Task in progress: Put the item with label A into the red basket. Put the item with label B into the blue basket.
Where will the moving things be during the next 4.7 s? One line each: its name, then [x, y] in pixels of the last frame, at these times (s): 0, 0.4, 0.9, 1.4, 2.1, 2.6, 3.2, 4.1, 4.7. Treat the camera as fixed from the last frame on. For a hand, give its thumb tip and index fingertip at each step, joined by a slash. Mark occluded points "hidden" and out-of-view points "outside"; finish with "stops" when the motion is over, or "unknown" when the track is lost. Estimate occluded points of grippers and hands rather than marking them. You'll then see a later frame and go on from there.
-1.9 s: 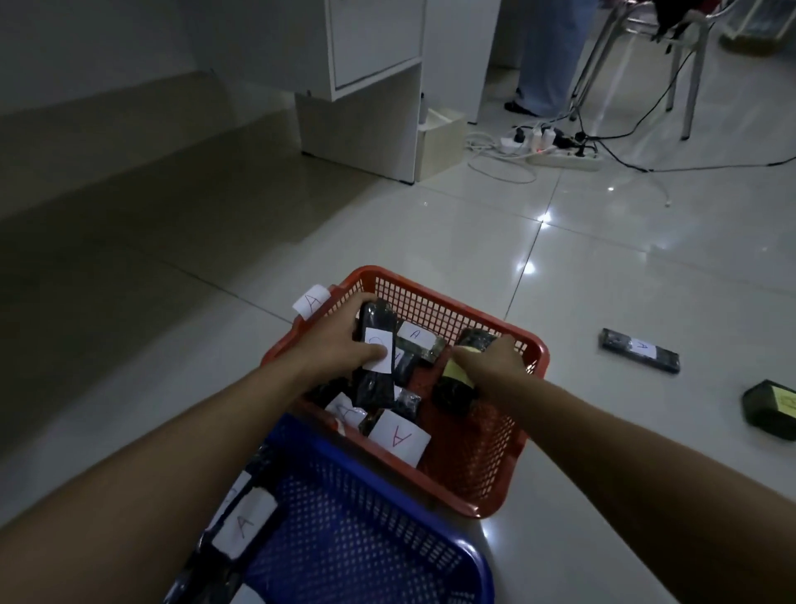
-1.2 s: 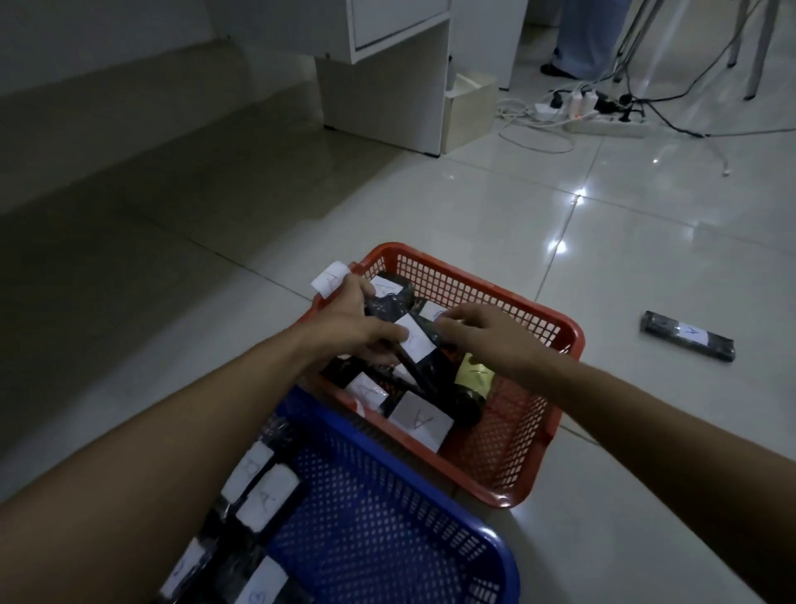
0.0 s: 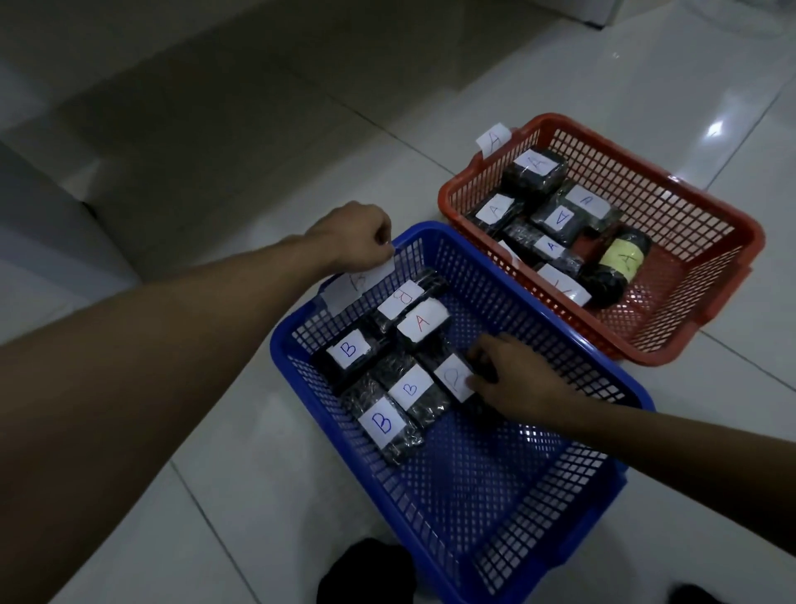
small black packet with rounded red A label: [423, 323] [423, 323] [425, 319] [579, 210] [608, 227] [599, 234] stops
left hand: [394, 244]/[386, 244] [395, 245]/[387, 244] [398, 230]/[391, 233] [486, 196]/[476, 208] [566, 241]/[565, 229] [563, 244]/[550, 220] [559, 244]/[558, 220] outside outside
right hand: [465, 375]/[470, 360] [455, 374]/[467, 347] [404, 338]/[438, 291] [550, 240]/[587, 184] [593, 243]/[610, 211] [586, 249]/[603, 215] [608, 261]/[625, 223] outside outside

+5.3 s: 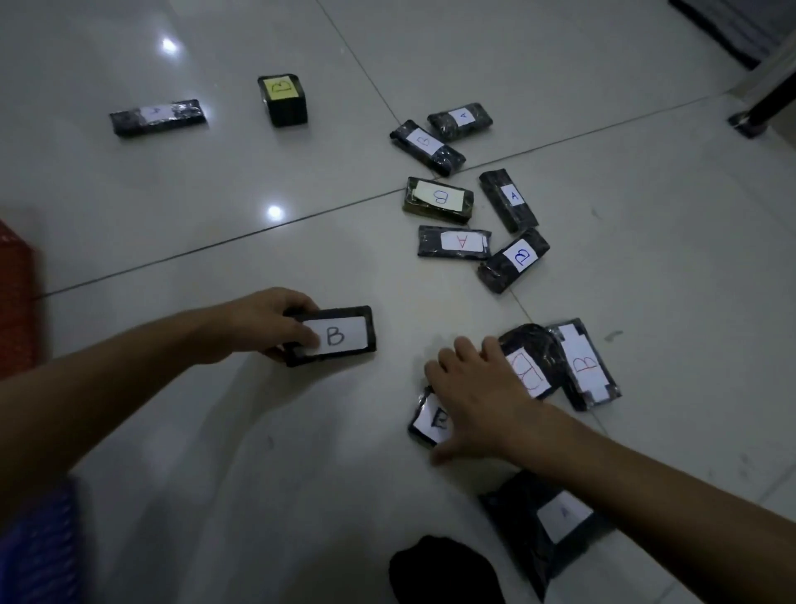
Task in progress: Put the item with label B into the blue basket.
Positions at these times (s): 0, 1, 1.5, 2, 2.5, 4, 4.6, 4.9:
black rectangular box with black B label: [332, 335] outside outside outside outside outside outside outside
small square black packet with bold B label: [434, 418] outside outside outside outside outside outside outside
left hand: [318, 341]/[324, 329] outside outside outside outside outside outside outside
right hand: [430, 450]/[432, 369] outside outside outside outside outside outside outside

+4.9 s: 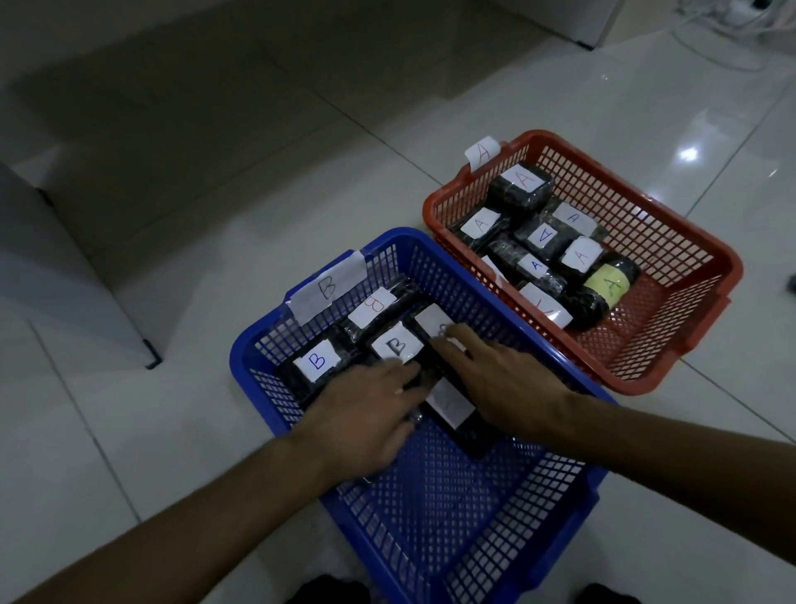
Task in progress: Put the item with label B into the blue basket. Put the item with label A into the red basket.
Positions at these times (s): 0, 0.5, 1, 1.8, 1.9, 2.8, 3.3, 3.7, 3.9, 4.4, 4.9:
flat black packet with red A label: hidden hidden hidden outside outside outside outside outside outside [628, 255] [585, 250]
slim black packet with small blue A label: hidden hidden hidden outside outside outside outside outside outside [795, 265] [666, 283]
left hand: [412, 423]/[428, 386] [380, 376]/[389, 347] [609, 382]/[596, 369] outside outside outside outside outside outside [622, 247]/[644, 199] [584, 240]/[605, 183]
right hand: [466, 385]/[430, 331] [457, 462]/[427, 375] [685, 424]/[702, 391] outside outside outside outside outside outside [735, 253]/[795, 190] [631, 262]/[689, 225]

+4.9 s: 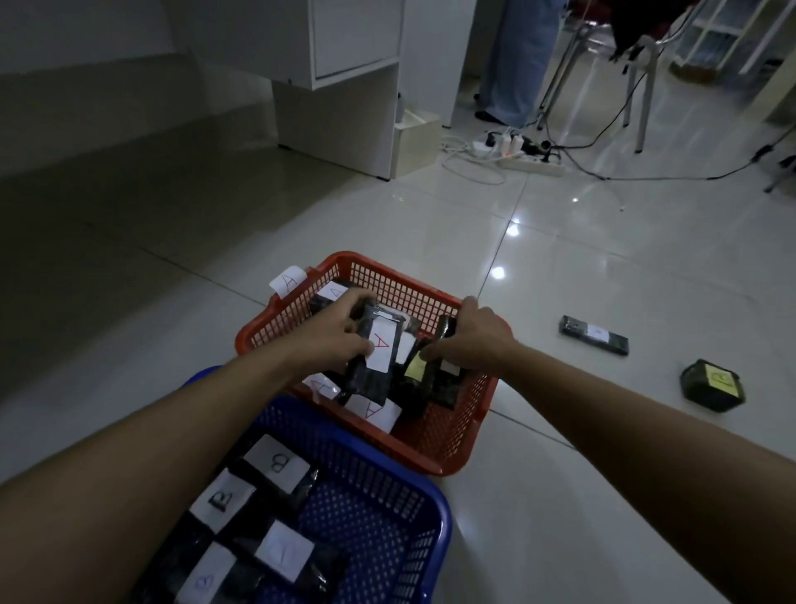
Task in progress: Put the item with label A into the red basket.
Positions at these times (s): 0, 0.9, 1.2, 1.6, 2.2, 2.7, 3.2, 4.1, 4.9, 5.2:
flat black packet with red A label: [378, 352] [371, 374] [373, 371] [377, 369] [387, 357] [439, 322] [434, 342] [445, 348] stops
slim black packet with small blue A label: [448, 364] [431, 427] [431, 426] [430, 433] [435, 427] stops
long black bar with blue A label: [595, 335] [595, 335] [595, 335] [595, 335] [595, 335] [595, 335] [595, 335] [595, 335] [590, 336] [581, 348]
left hand: [371, 346]/[378, 296] [368, 368]/[370, 327] [371, 367]/[372, 323] [374, 363]/[375, 320] [374, 356]/[365, 326] [408, 384]/[407, 354] [420, 397]/[430, 368] [448, 375]/[459, 341] [586, 337]/[605, 314] [587, 348]/[585, 339]
right hand: [420, 352]/[457, 311] [438, 413]/[447, 382] [415, 412]/[443, 383] [406, 422]/[434, 349] [423, 339]/[425, 336] [444, 342]/[448, 306] [448, 350]/[442, 331] [499, 316]/[505, 302] [612, 366]/[620, 342] [620, 372]/[628, 351]

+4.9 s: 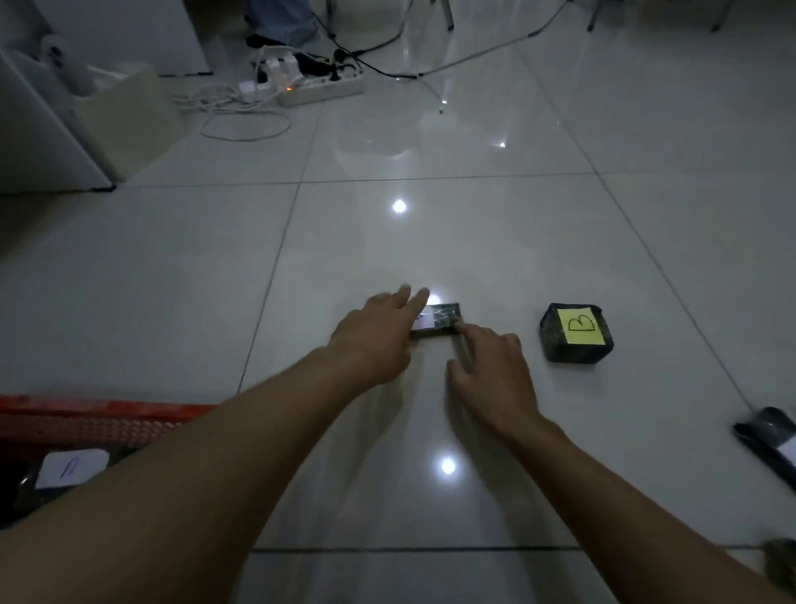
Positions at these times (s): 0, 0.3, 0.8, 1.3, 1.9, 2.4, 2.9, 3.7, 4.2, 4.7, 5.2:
long black bar with blue A label: [423, 320] [424, 334] [583, 456] [706, 522] [173, 468] outside outside outside [60, 513] [171, 477] [178, 508]
oblong black packet with thin B label: [774, 443] [774, 443] [785, 457] outside [351, 369] outside outside outside stops
left hand: [405, 339]/[425, 289] [419, 345]/[418, 327] [576, 468]/[589, 450] [706, 535]/[713, 505] [163, 478]/[184, 451] outside outside outside outside outside/[107, 557] outside/[99, 560]
right hand: [455, 360]/[458, 318] [466, 367]/[471, 327] [772, 452]/outside outside [351, 452]/[375, 372] outside outside outside [11, 559]/outside [139, 492]/[156, 415] [129, 469]/[157, 443]

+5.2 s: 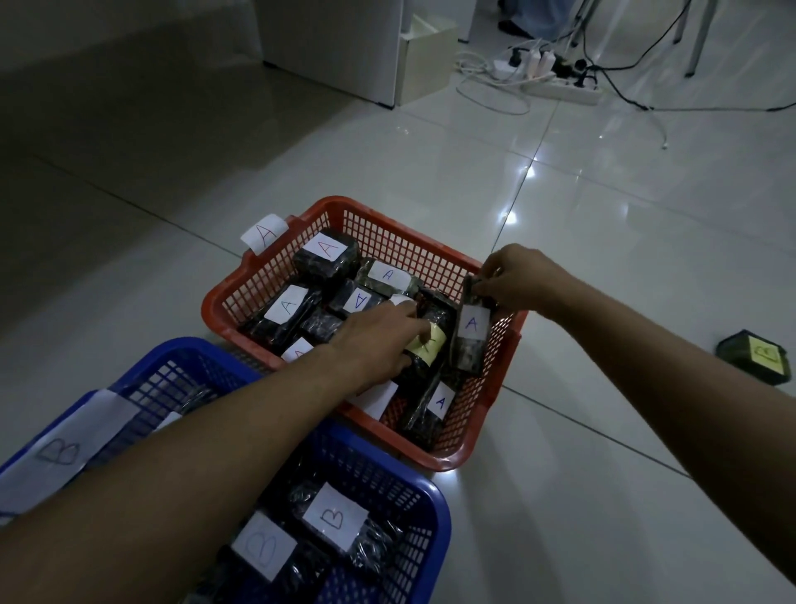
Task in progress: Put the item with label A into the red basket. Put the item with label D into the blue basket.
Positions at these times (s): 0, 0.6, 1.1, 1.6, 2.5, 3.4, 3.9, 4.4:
long black bar with blue A label: [471, 325] [465, 348] hidden hidden hidden hidden [436, 393] [436, 393]
bulky black bag with red B label: hidden hidden hidden outside outside [335, 398] [47, 575] [121, 565]
flat box with large white red-B label: hidden hidden hidden outside outside [465, 381] outside outside
left hand: [413, 353]/[430, 328] [415, 353]/[430, 328] [508, 342]/[508, 334] outside outside [367, 401]/[367, 347] [90, 538]/[149, 444] [154, 532]/[186, 450]
right hand: [474, 285]/[481, 281] [451, 361]/[464, 315] [588, 322]/[599, 287] outside outside [467, 411]/[474, 319] outside outside

